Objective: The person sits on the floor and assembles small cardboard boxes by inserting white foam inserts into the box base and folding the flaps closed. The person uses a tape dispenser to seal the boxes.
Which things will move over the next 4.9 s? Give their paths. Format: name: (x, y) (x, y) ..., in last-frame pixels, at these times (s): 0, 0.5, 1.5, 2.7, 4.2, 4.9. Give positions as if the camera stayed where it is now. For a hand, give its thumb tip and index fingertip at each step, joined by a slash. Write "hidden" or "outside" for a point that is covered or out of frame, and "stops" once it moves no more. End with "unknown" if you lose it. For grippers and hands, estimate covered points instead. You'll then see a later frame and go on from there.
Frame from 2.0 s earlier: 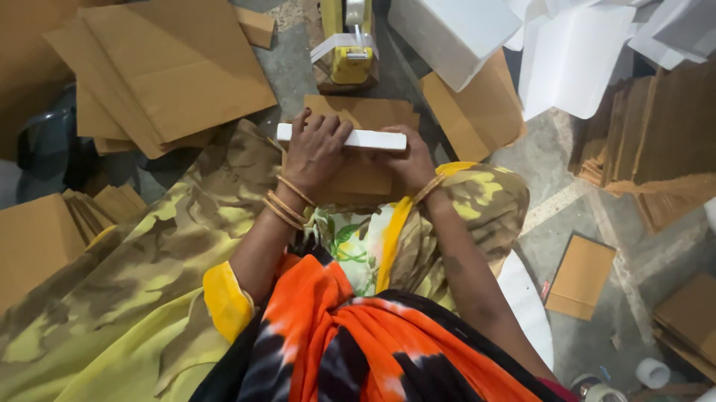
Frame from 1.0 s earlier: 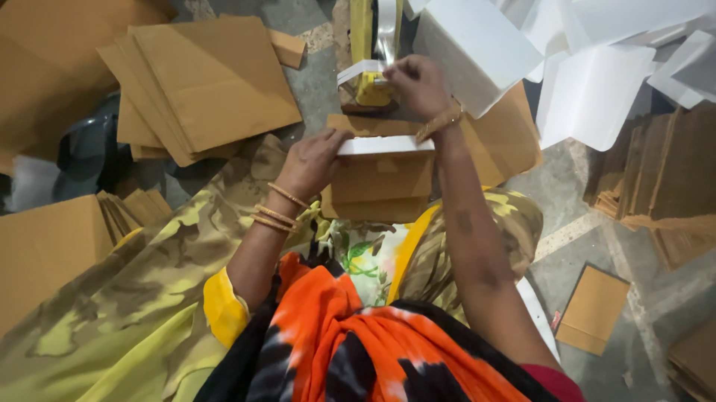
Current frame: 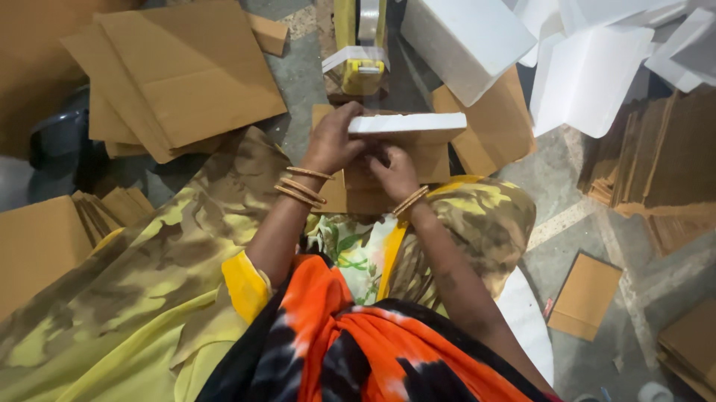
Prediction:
white foam corner piece covered in cardboard: (407, 135) (395, 144) (398, 165) (388, 149) (353, 134) (350, 142)
left hand: (366, 139)/(362, 113) (357, 141)/(359, 116) (364, 168)/(353, 140) (369, 157)/(350, 117) (339, 127)/(344, 111) (337, 132)/(343, 110)
right hand: (367, 157)/(363, 148) (369, 94)/(380, 47) (363, 131)/(364, 119) (417, 148)/(406, 118) (384, 146)/(383, 140) (409, 124)/(408, 89)

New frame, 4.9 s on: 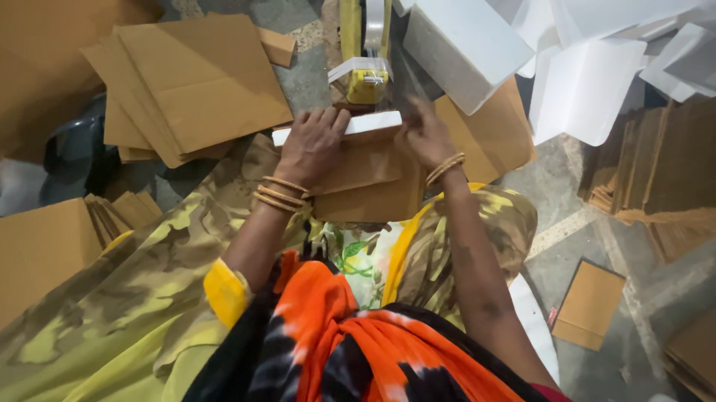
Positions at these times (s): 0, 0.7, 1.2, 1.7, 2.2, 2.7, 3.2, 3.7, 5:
white foam corner piece covered in cardboard: (351, 145) (351, 153) (361, 173) (382, 156) (393, 159) (409, 136) (410, 139) (401, 149) (398, 165)
left hand: (339, 135)/(344, 114) (342, 143)/(348, 123) (355, 168)/(365, 150) (341, 146)/(351, 123) (345, 151)/(348, 129) (354, 135)/(352, 117) (370, 144)/(364, 120) (357, 147)/(361, 120) (360, 176)/(362, 145)
right hand: (409, 128)/(408, 95) (375, 109)/(386, 63) (396, 153)/(397, 119) (425, 163)/(417, 136) (388, 66)/(381, 68) (369, 155)/(366, 152) (363, 166)/(362, 156) (369, 106)/(380, 59) (370, 117)/(374, 105)

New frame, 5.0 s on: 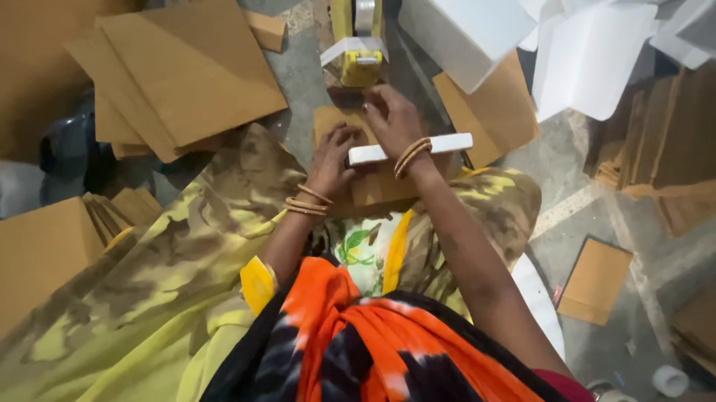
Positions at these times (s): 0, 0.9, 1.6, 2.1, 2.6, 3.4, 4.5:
white L-shaped foam insert: (465, 31) (458, 38) (347, 172) (249, 110) (284, 133) (364, 181) (371, 160)
creased brown cardboard sheet: hidden (373, 178) (373, 178) (362, 166) (372, 176) (358, 130) (370, 119)
left hand: (361, 174)/(361, 143) (246, 102)/(270, 99) (309, 154)/(298, 123) (190, 119)/(168, 81) (223, 132)/(212, 97) (328, 170)/(317, 147) (342, 153)/(321, 127)
right hand: (368, 115)/(372, 103) (500, 49)/(499, 53) (407, 192)/(393, 178) (410, 150)/(423, 119) (385, 147)/(390, 112) (383, 125)/(386, 116) (399, 153)/(428, 105)

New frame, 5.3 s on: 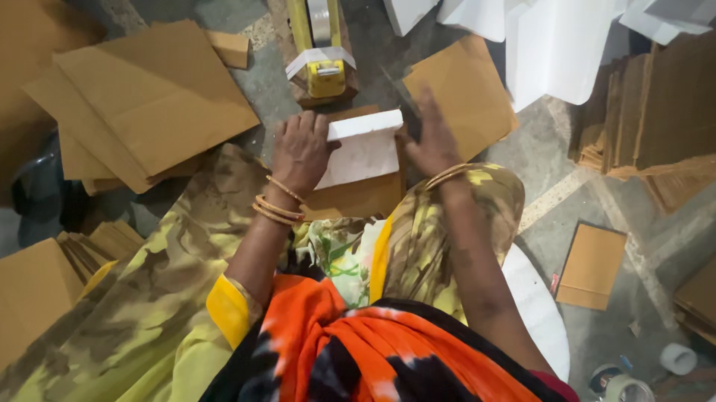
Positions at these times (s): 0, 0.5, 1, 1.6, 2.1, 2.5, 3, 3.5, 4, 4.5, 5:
white L-shaped foam insert: (356, 145) (358, 146) (355, 144) (357, 130) (353, 127) (354, 128) (340, 122) (330, 117) (328, 122) (320, 128) (322, 121)
creased brown cardboard sheet: (349, 112) (352, 112) (352, 110) (353, 115) (349, 113) (352, 113) (340, 108) (332, 102) hidden hidden hidden
small brown cardboard sheet: (464, 95) (462, 91) (455, 65) (340, 179) (342, 166) (347, 167) (338, 159) (329, 153) (327, 158) (320, 162) (320, 161)
left hand: (340, 146)/(324, 128) (340, 146)/(327, 127) (339, 142)/(324, 122) (337, 145)/(330, 122) (333, 143)/(322, 122) (336, 152)/(324, 127) (322, 143)/(311, 121) (311, 142)/(303, 115) (316, 143)/(304, 119) (307, 149)/(297, 124) (303, 144)/(297, 113)
right hand: (398, 133)/(424, 84) (442, 129)/(452, 99) (457, 129)/(458, 94) (360, 206)/(340, 179) (369, 176)/(358, 154) (378, 148)/(392, 94) (359, 139)/(369, 110) (361, 159)/(377, 161) (383, 87)/(379, 82) (342, 53)/(342, 63) (354, 140)/(354, 139)

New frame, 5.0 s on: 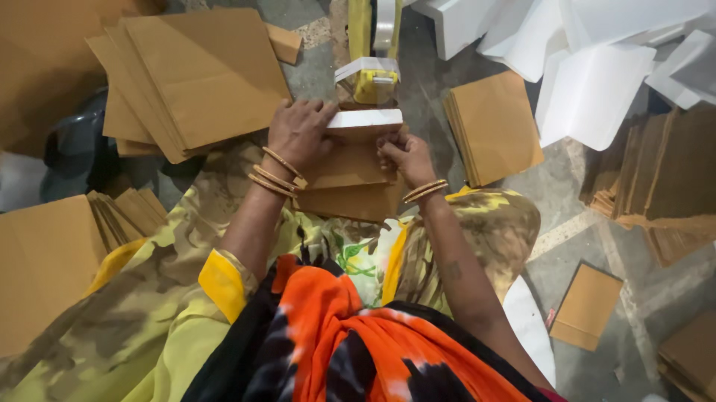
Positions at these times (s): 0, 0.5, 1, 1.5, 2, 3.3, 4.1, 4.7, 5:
white L-shaped foam insert: (354, 119) (351, 123) (350, 120) (351, 118) (352, 131) (364, 145) (394, 132) (406, 125) (406, 126)
small brown cardboard sheet: (347, 159) (349, 161) (351, 155) (355, 153) (356, 161) (365, 176) (392, 165) (417, 156) (420, 157)
left hand: (333, 139)/(333, 108) (336, 146)/(332, 116) (338, 128)/(344, 113) (339, 129)/(345, 112) (342, 139)/(347, 121) (357, 152)/(363, 133) (349, 138)/(357, 119) (362, 140)/(369, 111) (379, 142)/(367, 120)
right hand: (380, 143)/(379, 142) (381, 146)/(397, 112) (394, 136)/(389, 102) (378, 104)/(399, 58) (375, 101)/(391, 58) (392, 162)/(388, 136) (382, 73)/(382, 74) (372, 154)/(368, 146) (368, 159)/(367, 148)

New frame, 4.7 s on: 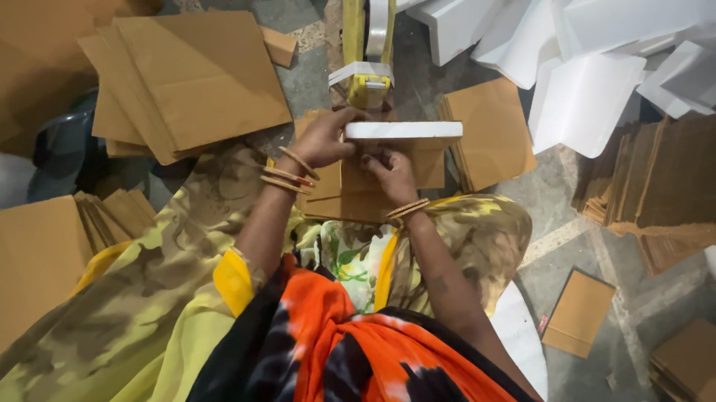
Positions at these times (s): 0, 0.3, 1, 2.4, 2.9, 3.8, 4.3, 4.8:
white L-shaped foam insert: (403, 131) (403, 132) (384, 133) (395, 160) (394, 161) (352, 125) (350, 133) (352, 122)
small brown cardboard sheet: (414, 162) (416, 163) (387, 169) (387, 191) (384, 191) (357, 159) stops
left hand: (359, 145)/(367, 117) (376, 148)/(364, 126) (360, 148)/(360, 119) (362, 175)/(360, 139) (375, 177)/(364, 134) (336, 135)/(341, 110) (334, 140)/(340, 115) (335, 132)/(344, 110)
right hand: (369, 159)/(365, 151) (365, 164)/(364, 153) (378, 108)/(390, 61) (407, 179)/(404, 149) (406, 177)/(403, 150) (401, 158)/(404, 149) (384, 79)/(382, 87) (380, 149)/(377, 146)

